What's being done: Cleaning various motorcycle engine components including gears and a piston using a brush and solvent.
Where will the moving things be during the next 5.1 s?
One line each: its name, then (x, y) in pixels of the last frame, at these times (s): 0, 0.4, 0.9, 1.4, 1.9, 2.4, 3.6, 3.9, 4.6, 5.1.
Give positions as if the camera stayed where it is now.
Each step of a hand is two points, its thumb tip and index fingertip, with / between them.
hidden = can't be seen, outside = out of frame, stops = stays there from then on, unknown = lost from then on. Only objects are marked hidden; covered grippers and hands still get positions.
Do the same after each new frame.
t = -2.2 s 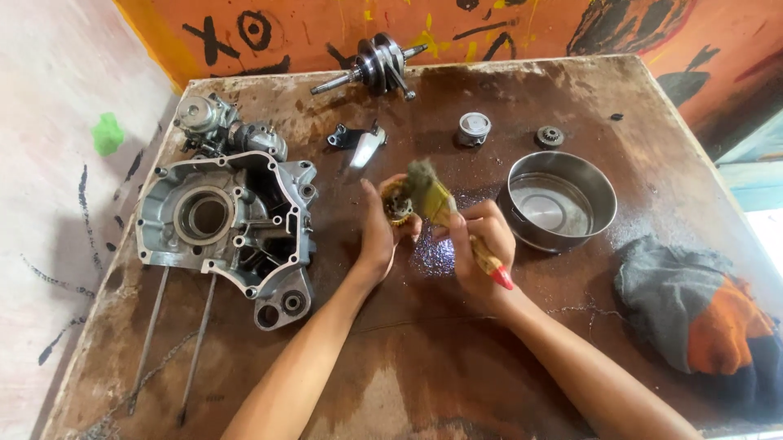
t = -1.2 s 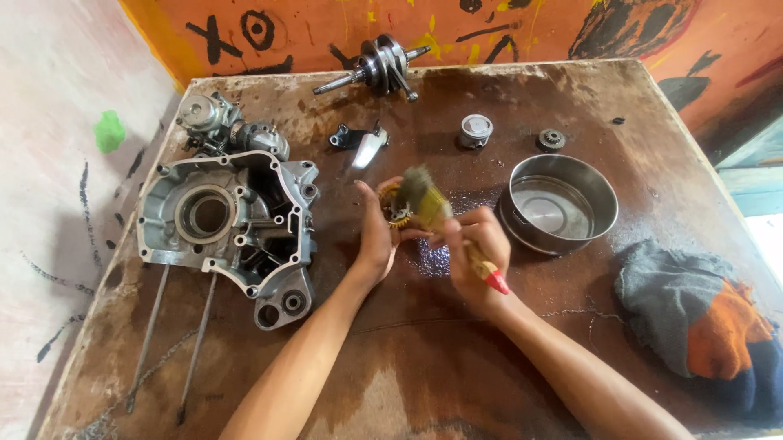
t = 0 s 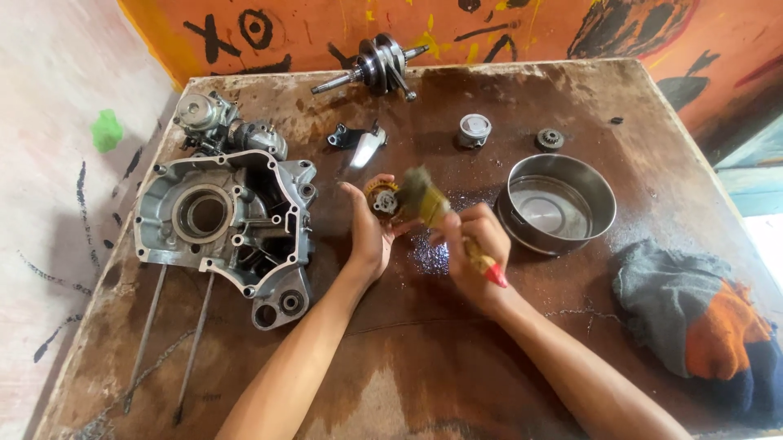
yellow paintbrush with red tip: (453, 226) (431, 250) (427, 262) (428, 262) (438, 249) (443, 242) (445, 236) (450, 228) (435, 252) (428, 262)
right hand: (449, 218)/(458, 236) (431, 244)/(445, 259) (417, 258)/(436, 269) (422, 260)/(443, 273) (431, 243)/(447, 257) (437, 234)/(447, 246) (445, 228)/(451, 242) (446, 219)/(454, 230) (432, 244)/(440, 259) (425, 257)/(435, 272)

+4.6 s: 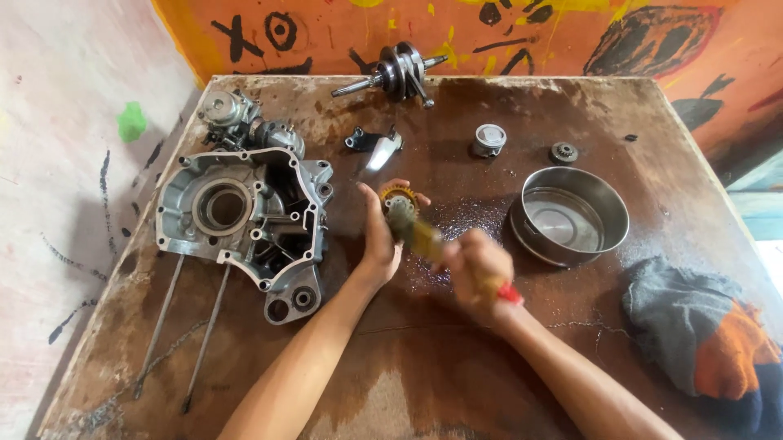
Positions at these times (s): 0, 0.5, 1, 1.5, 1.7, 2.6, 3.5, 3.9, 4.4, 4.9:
yellow paintbrush with red tip: (450, 257) (443, 267) (559, 220) (591, 198) (605, 176) (464, 239) (464, 242) (483, 223) (489, 226) (474, 237)
yellow gear with metal hub: (399, 205) (399, 206) (414, 212) (416, 210) (416, 211) (401, 202) (407, 205) (406, 205) (408, 209) (402, 203)
left hand: (357, 185)/(406, 184) (358, 185)/(406, 183) (381, 185)/(424, 195) (386, 180)/(426, 191) (385, 181)/(426, 191) (368, 187)/(417, 183) (379, 179)/(420, 182) (380, 183)/(416, 184) (382, 183)/(420, 188) (375, 185)/(410, 185)
right hand: (448, 248)/(455, 264) (440, 262)/(449, 277) (544, 200)/(570, 228) (580, 185)/(590, 202) (601, 156)/(601, 177) (463, 235)/(470, 251) (468, 232)/(475, 247) (484, 213)/(486, 227) (489, 215)/(494, 229) (469, 234)/(474, 248)

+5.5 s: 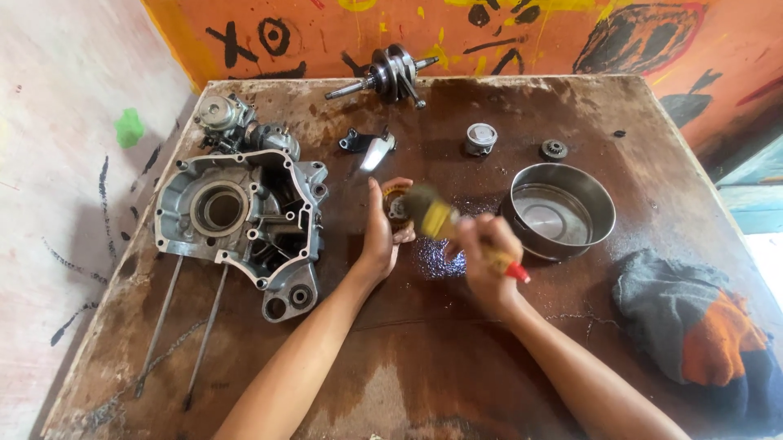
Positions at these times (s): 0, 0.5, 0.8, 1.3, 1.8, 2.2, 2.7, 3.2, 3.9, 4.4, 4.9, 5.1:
yellow paintbrush with red tip: (464, 233) (466, 230) (460, 244) (445, 254) (448, 249) (460, 233) (453, 238) (463, 234) (463, 233) (473, 228) (460, 236) (454, 247)
left hand: (368, 184)/(408, 185) (379, 186)/(417, 187) (387, 189)/(403, 199) (389, 190)/(403, 191) (386, 188)/(417, 184) (381, 188)/(411, 174) (371, 187)/(404, 176) (378, 187)/(412, 179) stops
right hand: (471, 221)/(475, 233) (472, 222)/(474, 231) (456, 238)/(462, 246) (438, 249)/(450, 261) (442, 240)/(453, 254) (466, 228)/(469, 238) (454, 232)/(459, 241) (466, 226)/(473, 231) (456, 236)/(467, 242) (469, 223)/(477, 232) (456, 233)/(467, 243) (445, 242)/(457, 254)

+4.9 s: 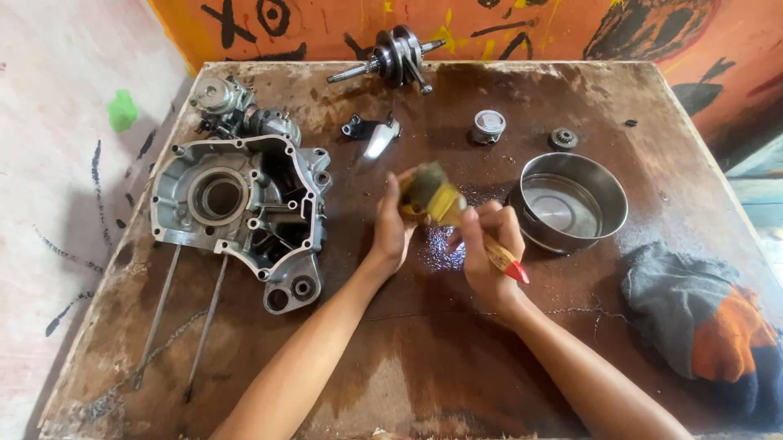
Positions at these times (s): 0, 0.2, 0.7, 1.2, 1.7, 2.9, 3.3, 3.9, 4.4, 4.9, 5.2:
yellow paintbrush with red tip: (466, 225) (459, 236) (470, 227) (466, 223) (463, 233) (434, 117) (477, 111) (526, 193) (516, 180) (464, 233) (480, 224)
yellow gear with metal hub: (414, 196) (411, 197) (404, 194) (407, 194) (388, 199) (411, 137) (529, 65) stops
silver piston: (487, 126) (487, 126) (487, 126) (487, 126) (487, 126) (487, 126) (404, 175) (389, 151) (413, 191) stops
left hand: (386, 176)/(422, 172) (386, 176)/(423, 171) (383, 173)/(419, 167) (391, 173)/(417, 169) (403, 184)/(399, 182) (410, 136)/(400, 137) (436, 173)/(397, 138) (366, 137)/(399, 149) (394, 167)/(420, 172) (397, 170)/(414, 172) (400, 171)/(421, 174)
right hand: (462, 221)/(473, 231) (450, 230)/(463, 242) (462, 223)/(473, 234) (463, 222)/(479, 230) (461, 220)/(476, 226) (430, 131)/(427, 109) (446, 92)/(468, 100) (507, 168)/(528, 186) (538, 161)/(534, 177) (479, 222)/(483, 232) (487, 214)/(489, 226)

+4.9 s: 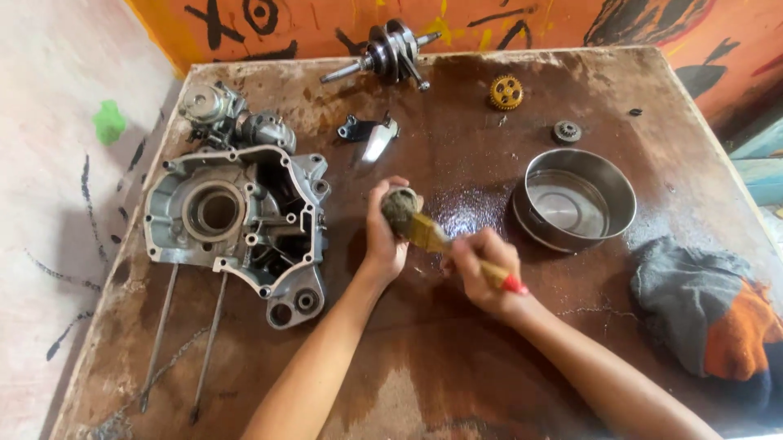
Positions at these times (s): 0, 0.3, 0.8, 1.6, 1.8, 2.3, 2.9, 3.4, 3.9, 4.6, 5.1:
yellow paintbrush with red tip: (453, 247) (468, 238) (467, 239) (482, 235) (481, 234) (479, 229) (463, 245) (477, 240) (483, 233) (467, 246) (492, 230)
left hand: (385, 182)/(403, 183) (388, 183)/(410, 185) (390, 182)/(412, 181) (393, 186)/(415, 187) (390, 186)/(411, 186) (389, 183)/(413, 183) (389, 182)/(412, 180) (392, 183)/(415, 181) (394, 184)/(410, 174) (365, 180)/(399, 173) (379, 178)/(395, 184)
right hand: (468, 236)/(472, 245) (475, 229)/(478, 240) (471, 233)/(477, 242) (484, 229)/(489, 242) (482, 227)/(486, 240) (484, 224)/(488, 234) (478, 233)/(484, 244) (489, 225)/(493, 237) (491, 225)/(494, 235) (477, 241)/(481, 245) (496, 226)/(497, 235)

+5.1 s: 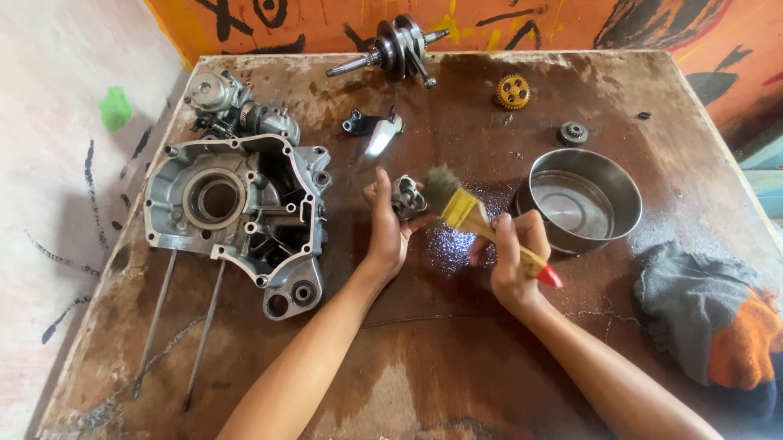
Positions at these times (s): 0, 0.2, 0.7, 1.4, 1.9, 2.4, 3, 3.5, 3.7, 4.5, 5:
yellow paintbrush with red tip: (491, 229) (481, 237) (478, 234) (491, 230) (481, 231) (491, 225) (462, 246) (468, 246) (468, 236) (461, 248) (464, 250)
left hand: (377, 174)/(394, 181) (369, 179)/(392, 177) (380, 177)/(404, 172) (384, 174)/(417, 191) (393, 172)/(423, 189) (392, 172)/(413, 182) (393, 176)/(409, 163) (375, 170)/(413, 171) (384, 174)/(419, 174) (367, 172)/(411, 186) (378, 175)/(413, 182)
right hand: (495, 225)/(496, 234) (493, 231)/(495, 239) (483, 234)/(486, 240) (497, 226)/(499, 232) (486, 233)/(493, 241) (499, 223)/(500, 230) (472, 237)/(475, 244) (481, 236)/(485, 247) (480, 235)/(482, 243) (474, 241)/(478, 249) (483, 230)/(485, 243)

